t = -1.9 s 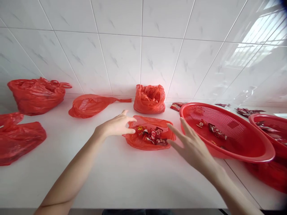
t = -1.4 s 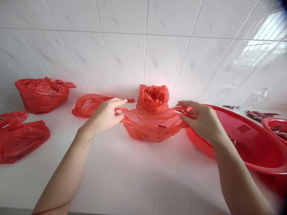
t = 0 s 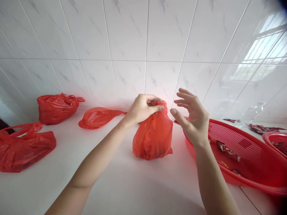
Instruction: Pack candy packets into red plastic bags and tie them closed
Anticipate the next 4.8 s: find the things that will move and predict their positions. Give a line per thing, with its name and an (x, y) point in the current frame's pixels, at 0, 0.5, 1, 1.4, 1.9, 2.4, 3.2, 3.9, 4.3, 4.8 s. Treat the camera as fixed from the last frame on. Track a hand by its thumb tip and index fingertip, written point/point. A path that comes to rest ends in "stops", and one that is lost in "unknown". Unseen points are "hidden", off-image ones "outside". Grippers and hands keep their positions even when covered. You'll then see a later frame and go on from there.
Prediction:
red plastic bag of candy packets: (153, 135) (152, 129) (153, 138) (152, 145) (157, 139) (156, 137) (151, 140) (147, 137) (143, 140) (147, 140)
left hand: (167, 108)/(165, 105) (142, 100)/(141, 89) (150, 112)/(157, 105) (161, 110)/(166, 101) (149, 121)/(150, 119) (153, 123)/(154, 122) (156, 129)/(159, 125) (149, 115)/(148, 121) (141, 115)/(139, 119) (142, 111)/(140, 115)
right hand: (169, 112)/(172, 94) (173, 103)/(161, 109) (154, 118)/(151, 116) (153, 114)/(155, 129) (157, 111)/(149, 119) (157, 113)/(153, 119) (154, 116)/(155, 125) (154, 122)/(150, 121) (153, 138)/(156, 145) (155, 126)/(154, 132)

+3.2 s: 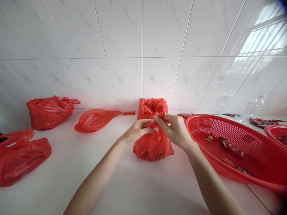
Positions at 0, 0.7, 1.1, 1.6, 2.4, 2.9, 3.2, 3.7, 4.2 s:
red plastic bag of candy packets: (153, 144) (148, 141) (144, 143) (149, 144) (167, 148) (158, 148) (153, 142) stops
left hand: (158, 131)/(160, 126) (149, 116)/(148, 122) (140, 115)/(138, 120) (141, 111)/(140, 116) (168, 133)/(167, 136) (160, 126)/(161, 134) (155, 122)/(150, 131) (156, 123)/(153, 131) (156, 123)/(153, 132)
right hand: (155, 118)/(156, 127) (155, 124)/(151, 122) (155, 141)/(159, 149) (157, 128)/(156, 134) unknown

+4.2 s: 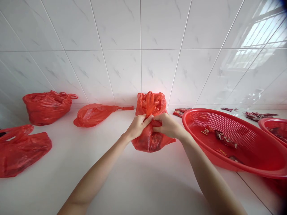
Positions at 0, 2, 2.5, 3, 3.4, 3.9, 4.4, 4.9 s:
red plastic bag of candy packets: (151, 136) hidden hidden outside outside hidden hidden hidden
empty red plastic bag: hidden hidden hidden hidden hidden (151, 104) (148, 95) (153, 116)
right hand: (155, 129)/(156, 129) (172, 144)/(164, 131) outside/(126, 189) outside/(118, 198) unknown

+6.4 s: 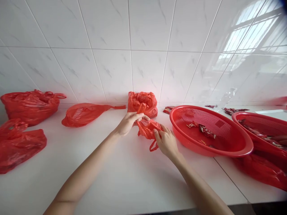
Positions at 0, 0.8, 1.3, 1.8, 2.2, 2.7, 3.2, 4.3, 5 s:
empty red plastic bag: (148, 128) (149, 130) (142, 132) (144, 140) (140, 142) (143, 140) (143, 139) (143, 136) (140, 139)
left hand: (144, 114)/(136, 123) (157, 150)/(156, 157) (138, 129)/(137, 132) unknown
right hand: (156, 131)/(154, 137) (155, 135)/(155, 138) (155, 140)/(152, 140) (163, 143)/(160, 134) (149, 141)/(145, 143) (158, 143)/(158, 146) (159, 145)/(158, 146) (156, 145)/(156, 145) (165, 136)/(153, 133)

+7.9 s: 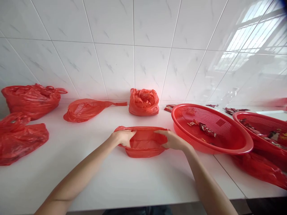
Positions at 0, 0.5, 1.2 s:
right hand: (164, 145)/(154, 132) (160, 141)/(153, 135) (155, 135)/(152, 133)

